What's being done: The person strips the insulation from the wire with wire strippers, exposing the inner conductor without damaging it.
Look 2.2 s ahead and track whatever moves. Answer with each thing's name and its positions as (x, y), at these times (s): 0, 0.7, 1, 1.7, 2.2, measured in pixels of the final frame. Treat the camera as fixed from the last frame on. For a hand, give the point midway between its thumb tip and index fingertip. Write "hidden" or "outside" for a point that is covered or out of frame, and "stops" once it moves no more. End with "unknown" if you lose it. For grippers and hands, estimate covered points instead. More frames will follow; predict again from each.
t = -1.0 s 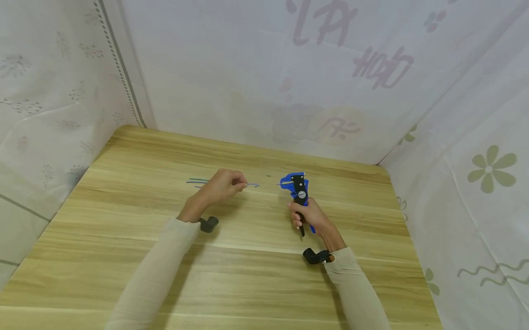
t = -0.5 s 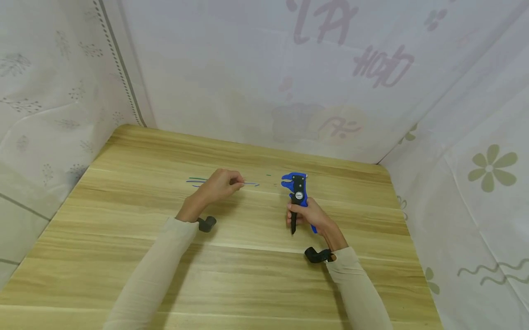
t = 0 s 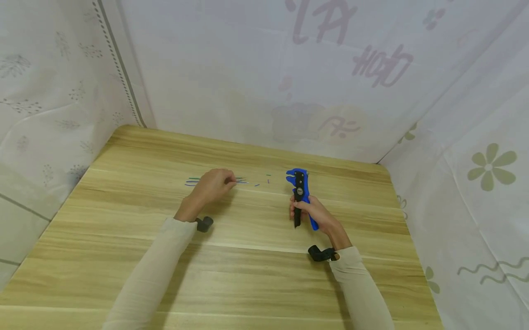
right hand: (286, 202) (298, 193) (302, 194) (305, 199) (304, 200)

